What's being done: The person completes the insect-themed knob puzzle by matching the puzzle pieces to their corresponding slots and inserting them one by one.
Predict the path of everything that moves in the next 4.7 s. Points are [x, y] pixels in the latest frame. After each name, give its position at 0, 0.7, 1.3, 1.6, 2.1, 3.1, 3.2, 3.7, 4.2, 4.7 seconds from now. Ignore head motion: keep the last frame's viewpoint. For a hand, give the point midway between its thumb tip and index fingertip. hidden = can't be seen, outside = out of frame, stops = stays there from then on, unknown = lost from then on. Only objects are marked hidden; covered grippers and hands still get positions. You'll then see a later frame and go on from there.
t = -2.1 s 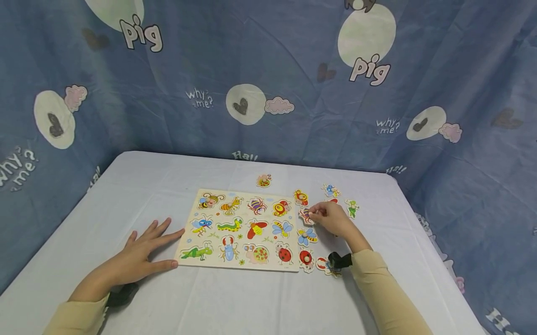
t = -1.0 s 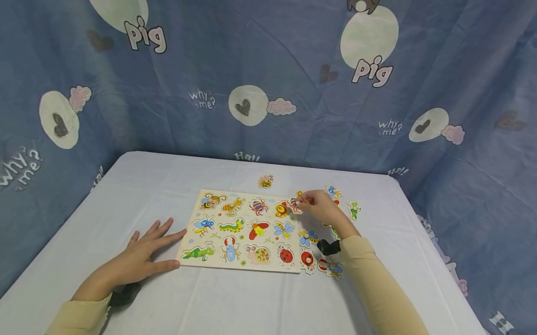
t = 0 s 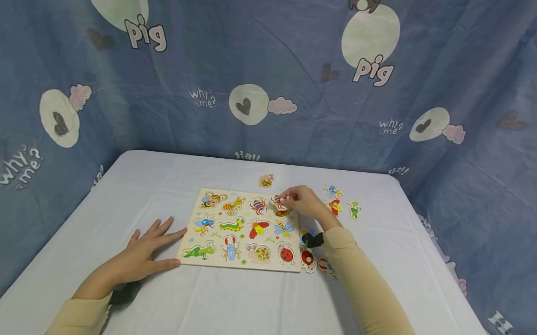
striped spider puzzle piece: [279, 203] [272, 205] [264, 206] [260, 206] stops
right hand: [273, 200] [265, 202] [258, 202] [255, 203] [250, 203] [251, 205] [251, 205] [251, 205] [253, 203] [261, 198]

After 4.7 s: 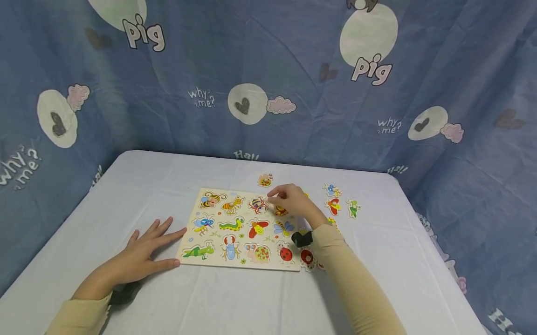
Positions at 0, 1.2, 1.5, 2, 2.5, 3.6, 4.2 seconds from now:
right hand: [260, 198] [300, 182] [299, 186] [296, 192] [294, 195] [297, 199] [300, 199]

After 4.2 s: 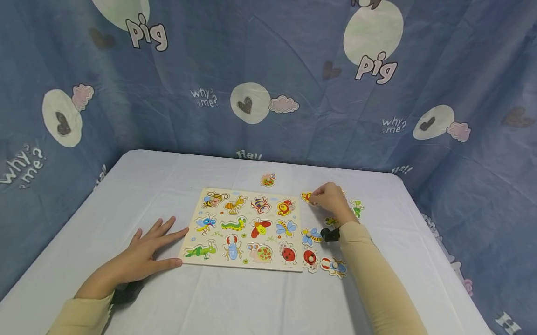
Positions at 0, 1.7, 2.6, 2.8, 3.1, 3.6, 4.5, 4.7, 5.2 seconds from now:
yellow and red bug puzzle piece: [310, 198] [312, 200] [312, 203] [312, 203] [311, 203] [307, 203] [295, 203] [291, 204] [284, 206]
right hand: [303, 199] [308, 201] [306, 202] [306, 203] [305, 202] [302, 202] [288, 202] [285, 202] [280, 205]

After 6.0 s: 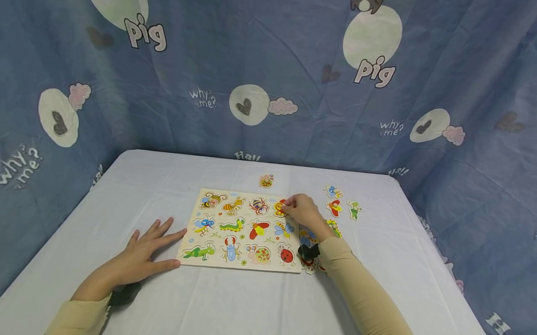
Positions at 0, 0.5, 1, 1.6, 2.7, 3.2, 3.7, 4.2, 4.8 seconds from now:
right hand: [275, 208] [276, 209] [276, 209] [276, 209] [305, 191] [323, 187] [326, 188] stops

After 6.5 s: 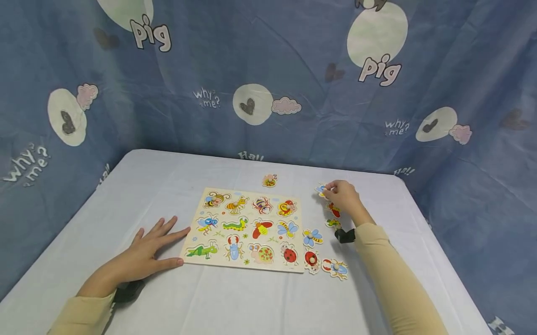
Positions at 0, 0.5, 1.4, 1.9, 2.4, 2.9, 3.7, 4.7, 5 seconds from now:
blue dragonfly puzzle piece: [324, 192] [302, 194] [266, 204] [252, 207] [239, 210] [229, 216] [211, 223] [207, 227] [207, 227]
right hand: [316, 191] [297, 193] [261, 203] [248, 207] [235, 209] [224, 213] [208, 220] [201, 226] [201, 227]

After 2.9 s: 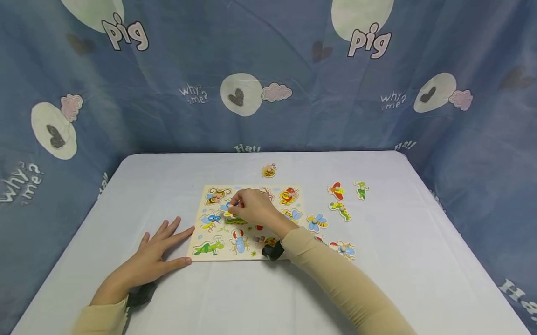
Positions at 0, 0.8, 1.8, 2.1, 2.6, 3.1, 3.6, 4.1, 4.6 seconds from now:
blue dragonfly puzzle piece: [227, 210] [211, 219] stops
right hand: [223, 208] [208, 216] [201, 223] [202, 223] [202, 224] [202, 224] [216, 204] [235, 198] [258, 196]

